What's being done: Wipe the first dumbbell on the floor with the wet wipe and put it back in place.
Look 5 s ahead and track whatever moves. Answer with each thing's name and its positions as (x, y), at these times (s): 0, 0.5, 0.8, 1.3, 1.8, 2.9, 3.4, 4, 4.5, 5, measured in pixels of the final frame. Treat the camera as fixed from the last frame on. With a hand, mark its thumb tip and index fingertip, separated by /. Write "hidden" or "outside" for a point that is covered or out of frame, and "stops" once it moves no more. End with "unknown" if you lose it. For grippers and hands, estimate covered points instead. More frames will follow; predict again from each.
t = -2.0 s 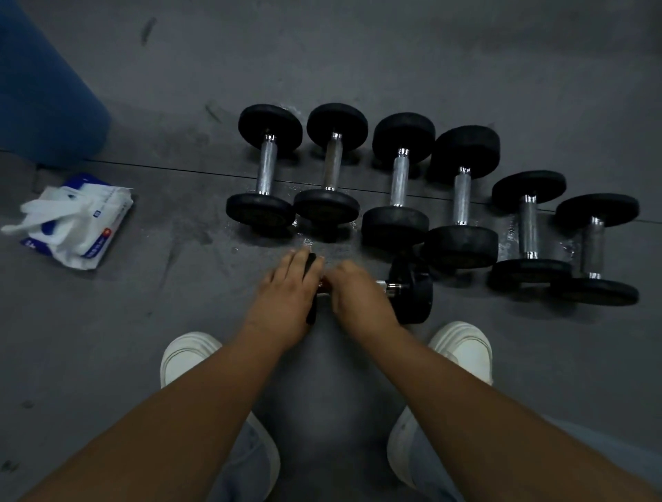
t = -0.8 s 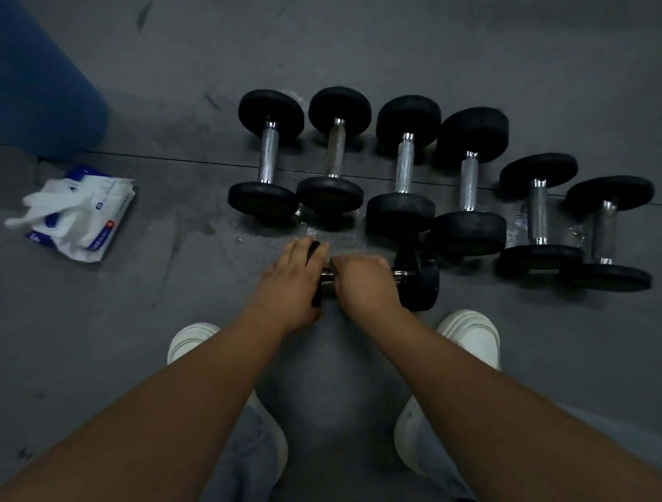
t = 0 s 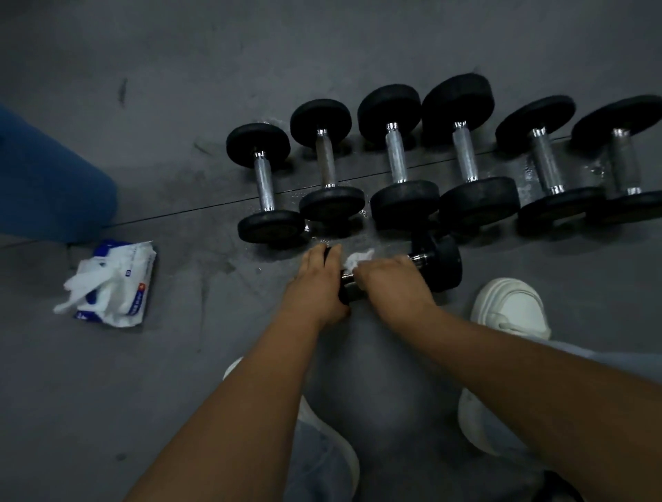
black dumbbell with thick round ends: (385, 270) (385, 270) (385, 269) (383, 270) (384, 270) (384, 269) (387, 284) (387, 286) (386, 282) (384, 281)
white wet wipe: (359, 260) (353, 267) (349, 267) (368, 262) (387, 257) (362, 265) (366, 282) (371, 270) (375, 269) (360, 263)
left hand: (345, 310)/(335, 241) (348, 309)/(335, 241) (348, 307)/(334, 241) (348, 310)/(334, 240) (349, 312)/(335, 240) (342, 309)/(329, 240) (348, 329)/(334, 252) (348, 324)/(337, 250) (345, 325)/(336, 249) (340, 323)/(337, 249)
right hand: (362, 277)/(358, 275) (363, 291)/(357, 290) (353, 293)/(353, 287) (382, 250)/(377, 243) (385, 274)/(375, 259) (375, 274)/(365, 253) (379, 281)/(371, 272) (364, 296)/(358, 279) (367, 276)/(365, 268) (375, 305)/(358, 289)

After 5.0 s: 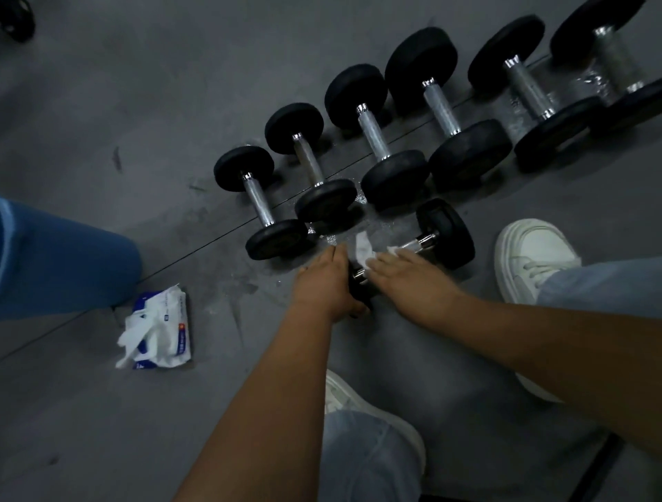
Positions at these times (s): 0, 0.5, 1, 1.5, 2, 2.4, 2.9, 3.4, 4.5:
left hand: (363, 311)/(341, 242) (364, 313)/(339, 239) (365, 315)/(340, 242) (365, 316)/(340, 241) (365, 312)/(338, 239) (364, 306)/(335, 232) (367, 304)/(330, 233) (366, 300)/(331, 232) (373, 323)/(337, 251)
right hand: (391, 284)/(372, 274) (373, 275)/(371, 273) (370, 261)/(375, 259) (373, 260)/(379, 258) (390, 271)/(375, 256) (406, 280)/(384, 253) (382, 255)/(375, 253) (390, 252)/(393, 252) (402, 261)/(393, 254)

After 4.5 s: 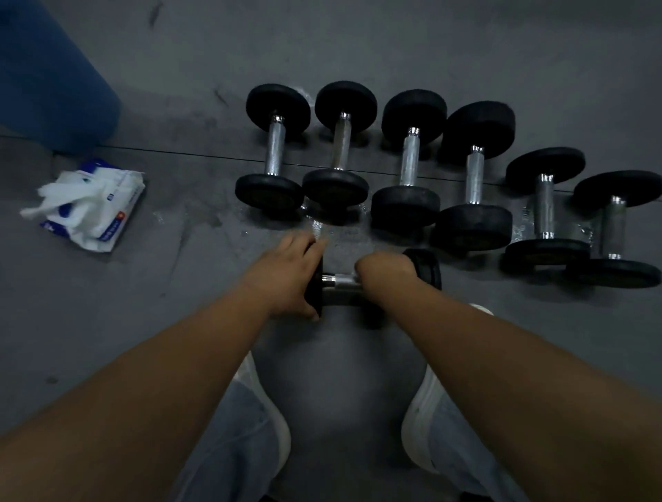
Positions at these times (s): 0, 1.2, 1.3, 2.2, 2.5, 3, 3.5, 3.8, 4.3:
black dumbbell with thick round ends: (367, 282) (371, 271) stops
white wet wipe: hidden (375, 266) (378, 261) (346, 258) (362, 253) (356, 250) (363, 245) (359, 259) (366, 253)
left hand: (314, 319)/(321, 237) (315, 303)/(322, 238) (314, 301)/(321, 238) (319, 299)/(323, 235) (316, 297)/(324, 234) (316, 302)/(323, 237) stops
right hand: (369, 281)/(364, 271) (377, 270)/(368, 267) (357, 277)/(349, 280) (351, 275)/(357, 251) (363, 259)/(360, 251) (354, 252)/(353, 249) (364, 245)/(356, 244) (371, 257)/(373, 253) (361, 261)/(360, 251)

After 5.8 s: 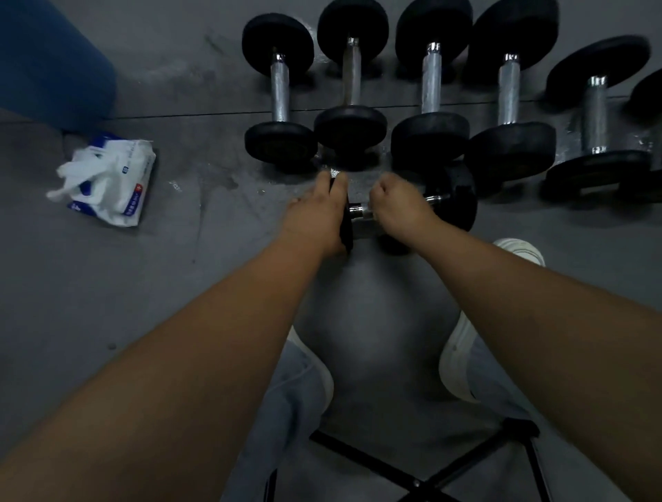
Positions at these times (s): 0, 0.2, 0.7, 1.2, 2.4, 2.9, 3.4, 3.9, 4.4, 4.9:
black dumbbell with thick round ends: (398, 206) (399, 206) (396, 205) (396, 205) (396, 205) (397, 212) (401, 226) (402, 229) (402, 229) (378, 210)
white wet wipe: hidden (378, 215) (390, 203) (402, 190) (387, 192) (371, 211) (374, 226) (381, 239) (374, 234) (379, 206)
left hand: (341, 252)/(339, 174) (341, 253)/(340, 173) (341, 252)/(340, 174) (339, 254)/(339, 173) (340, 253)/(340, 172) (344, 255)/(342, 175) (349, 267)/(342, 182) (361, 275)/(338, 195) (376, 241)/(330, 192) (384, 209)/(352, 127)
right hand: (376, 189)/(376, 200) (380, 195)/(378, 198) (367, 223)/(375, 229) (386, 203)/(389, 184) (398, 192)/(399, 193) (373, 214)/(370, 214) (374, 216)/(375, 218) (392, 233)/(386, 224) (379, 233)/(375, 226) (376, 214)/(373, 210)

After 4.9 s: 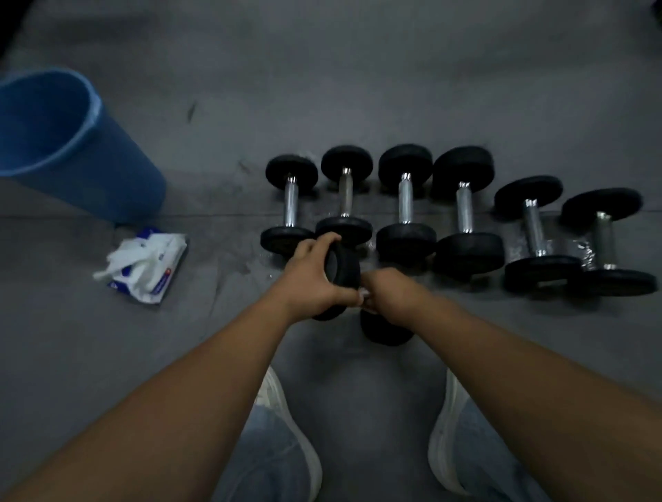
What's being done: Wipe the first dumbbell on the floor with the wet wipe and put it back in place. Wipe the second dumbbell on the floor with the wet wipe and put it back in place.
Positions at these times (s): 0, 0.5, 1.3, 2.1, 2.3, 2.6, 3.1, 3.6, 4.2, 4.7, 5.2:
black dumbbell with thick round ends: (362, 298) (326, 300) (322, 306) (193, 202) (199, 196) (200, 201) stops
small black dumbbell with thin round ends: (291, 203) (291, 203) (291, 203) (291, 203) (291, 203) (291, 203) (291, 203) (283, 207) (306, 320) (371, 313) (372, 312)
white wet wipe: (363, 295) (389, 286) (396, 290) (230, 159) (232, 150) (242, 159) (298, 178) (313, 216) (339, 335) (378, 335) (342, 323)
left hand: (364, 299)/(341, 237) (357, 323)/(348, 248) (350, 331)/(346, 254) (210, 199)/(189, 138) (216, 190)/(195, 135) (215, 195)/(194, 144) (278, 233)/(270, 198) (269, 233)/(279, 226) (245, 350)/(264, 348) (326, 320)/(336, 326) (337, 356)/(322, 288)
right hand: (360, 301)/(358, 298) (396, 297)/(400, 274) (390, 306)/(405, 271) (222, 177)/(222, 135) (224, 164)/(226, 129) (237, 175)/(239, 144) (297, 203)/(300, 173) (316, 239)/(315, 211) (343, 360)/(342, 329) (382, 349)/(382, 329) (352, 327)/(351, 321)

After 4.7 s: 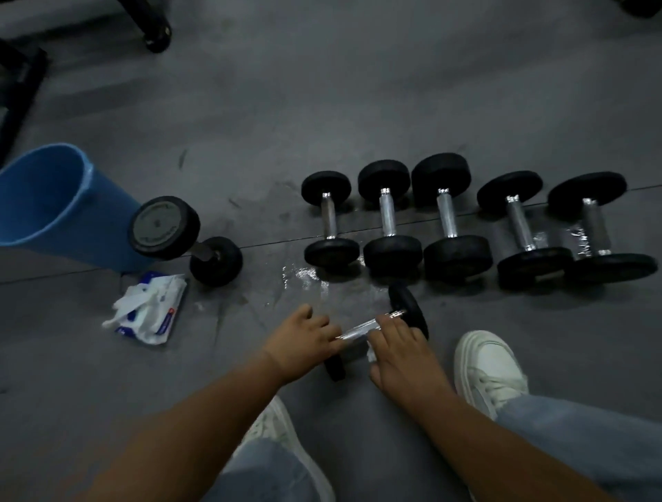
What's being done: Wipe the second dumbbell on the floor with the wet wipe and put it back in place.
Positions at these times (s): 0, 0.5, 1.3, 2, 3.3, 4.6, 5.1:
small black dumbbell with thin round ends: (362, 330) (365, 329) (363, 319) stops
white wet wipe: (371, 352) (337, 343) (327, 323) (335, 326) (338, 343) (331, 315) (335, 313)
left hand: (319, 343)/(330, 347) (336, 376)/(314, 310) (333, 365)/(315, 301) stops
right hand: (377, 365)/(376, 345) (348, 346)/(345, 341) (340, 351)/(333, 322) (342, 368)/(334, 334) (330, 348)/(328, 335) (328, 316)/(328, 320) (332, 331)/(328, 330)

